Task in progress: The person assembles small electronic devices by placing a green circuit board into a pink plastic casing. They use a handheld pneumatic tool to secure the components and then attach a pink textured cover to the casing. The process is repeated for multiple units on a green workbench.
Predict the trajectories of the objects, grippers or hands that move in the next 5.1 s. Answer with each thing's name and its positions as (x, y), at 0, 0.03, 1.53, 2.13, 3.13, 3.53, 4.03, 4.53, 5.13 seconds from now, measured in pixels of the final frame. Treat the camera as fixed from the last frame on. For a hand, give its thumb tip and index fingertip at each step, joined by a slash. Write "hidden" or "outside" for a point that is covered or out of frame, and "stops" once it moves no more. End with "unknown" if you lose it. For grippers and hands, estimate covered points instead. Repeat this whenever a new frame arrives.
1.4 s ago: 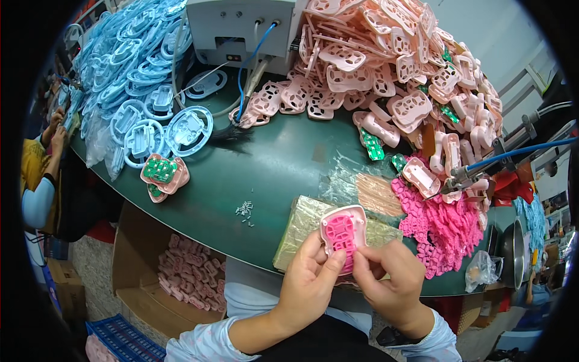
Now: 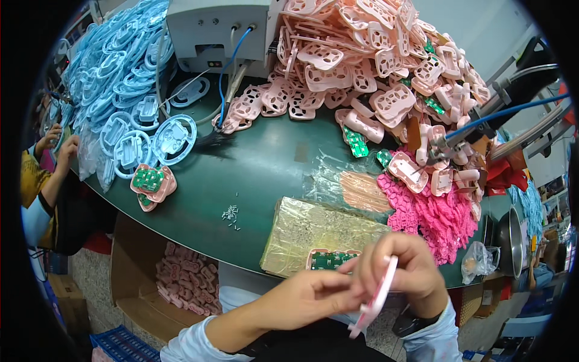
pink cover with magenta buttons: (375, 296) (373, 286) (355, 282) (354, 284) (352, 288) (350, 293) (343, 298) (349, 298) (341, 267)
pink casing with green circuit board: (333, 262) (333, 262) (349, 269) (347, 270) (344, 276) (343, 283) (340, 288) (346, 292) (339, 277)
left hand: (347, 293)/(360, 282) (347, 287)/(357, 275) (332, 298)/(333, 259) (332, 297)/(328, 261) (328, 301)/(326, 269) (327, 303)/(328, 271) (319, 306)/(318, 275) (329, 306)/(339, 277) (321, 251)/(331, 254)
right hand: (382, 282)/(370, 271) (384, 275)/(375, 266) (380, 269)/(376, 266) (379, 279)/(377, 271) (366, 290)/(384, 268) (390, 285)/(372, 266) (375, 289)/(362, 272) (378, 302)/(367, 275) (369, 284)/(371, 254)

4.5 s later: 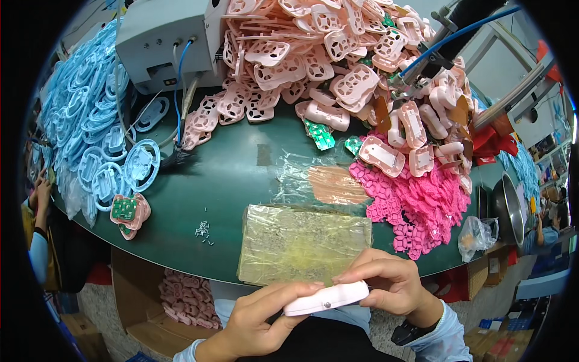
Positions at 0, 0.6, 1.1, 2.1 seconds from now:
pink cover with magenta buttons: (327, 303) (318, 270) (325, 258) (315, 252)
pink casing with green circuit board: (326, 295) (319, 279) (326, 269) (315, 248)
left hand: (310, 312)/(313, 282) (293, 256)/(308, 257) (311, 284)/(312, 256) (313, 259)/(315, 226)
right hand: (358, 304)/(342, 278) (348, 285)/(344, 255) (336, 273)/(334, 253) (441, 141)/(453, 122)

